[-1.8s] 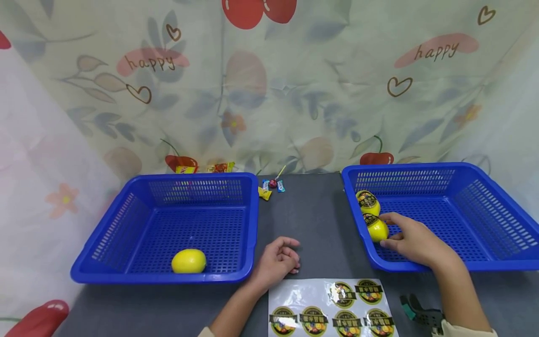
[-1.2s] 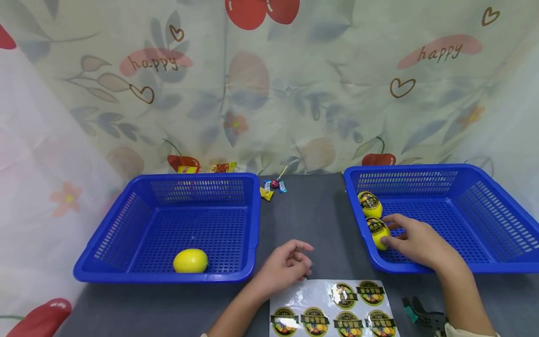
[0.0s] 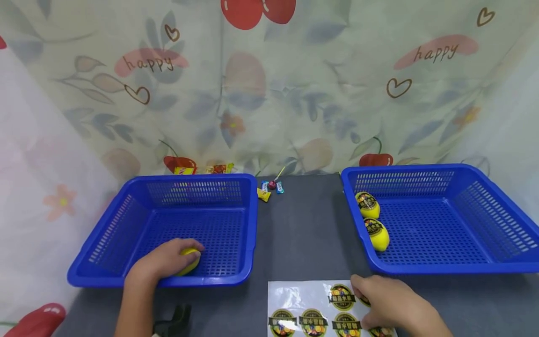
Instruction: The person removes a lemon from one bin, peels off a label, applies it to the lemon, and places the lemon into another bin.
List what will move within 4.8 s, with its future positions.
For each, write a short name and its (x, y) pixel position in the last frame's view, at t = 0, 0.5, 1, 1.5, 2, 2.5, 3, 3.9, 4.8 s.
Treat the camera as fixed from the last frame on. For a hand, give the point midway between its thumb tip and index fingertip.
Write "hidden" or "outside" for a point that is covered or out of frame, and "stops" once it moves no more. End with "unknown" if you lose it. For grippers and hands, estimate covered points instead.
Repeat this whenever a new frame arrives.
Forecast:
yellow lemon: (189, 259) (197, 244) (301, 250) (315, 256) stops
round black and gold sticker: (341, 298) (341, 298) (341, 298) (341, 298) (341, 298) (336, 305) (335, 305) (336, 281) (316, 248)
left hand: (205, 253) (215, 238) (313, 245) (323, 251) (317, 255) (326, 298) (328, 298) (331, 271) (310, 236)
right hand: (357, 308) (362, 305) (362, 305) (360, 306) (358, 307) (357, 312) (356, 312) (357, 312) (329, 278)

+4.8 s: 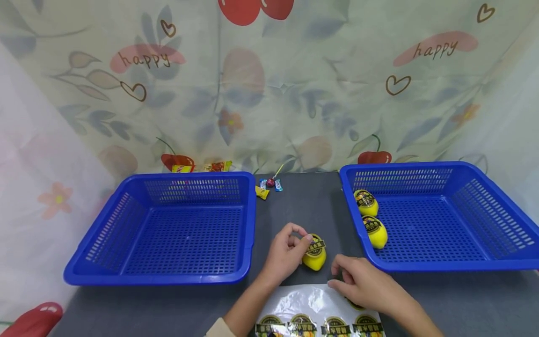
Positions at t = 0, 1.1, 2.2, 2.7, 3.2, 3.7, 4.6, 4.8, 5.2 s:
right hand: (327, 276) (306, 241) (309, 234) stops

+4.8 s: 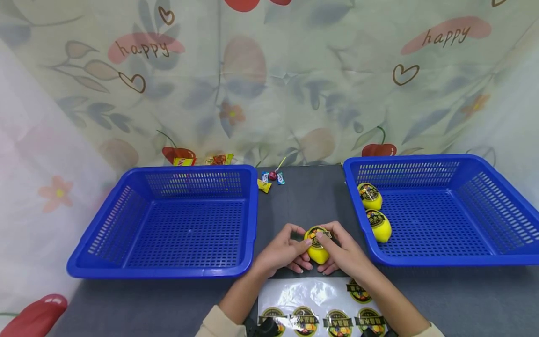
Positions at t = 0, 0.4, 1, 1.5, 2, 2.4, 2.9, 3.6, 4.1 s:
yellow lemon: (318, 245) (319, 245) (318, 245) (319, 245) (319, 246) (316, 244) (317, 244) (317, 247) (365, 220)
round black and gold sticker: (318, 238) (319, 238) (318, 238) (319, 239) (316, 238) (314, 236) (315, 236) (315, 242) (367, 221)
right hand: (315, 228) (316, 229) (316, 227) (321, 227) (324, 229) (321, 224) (320, 228) (308, 242) (354, 219)

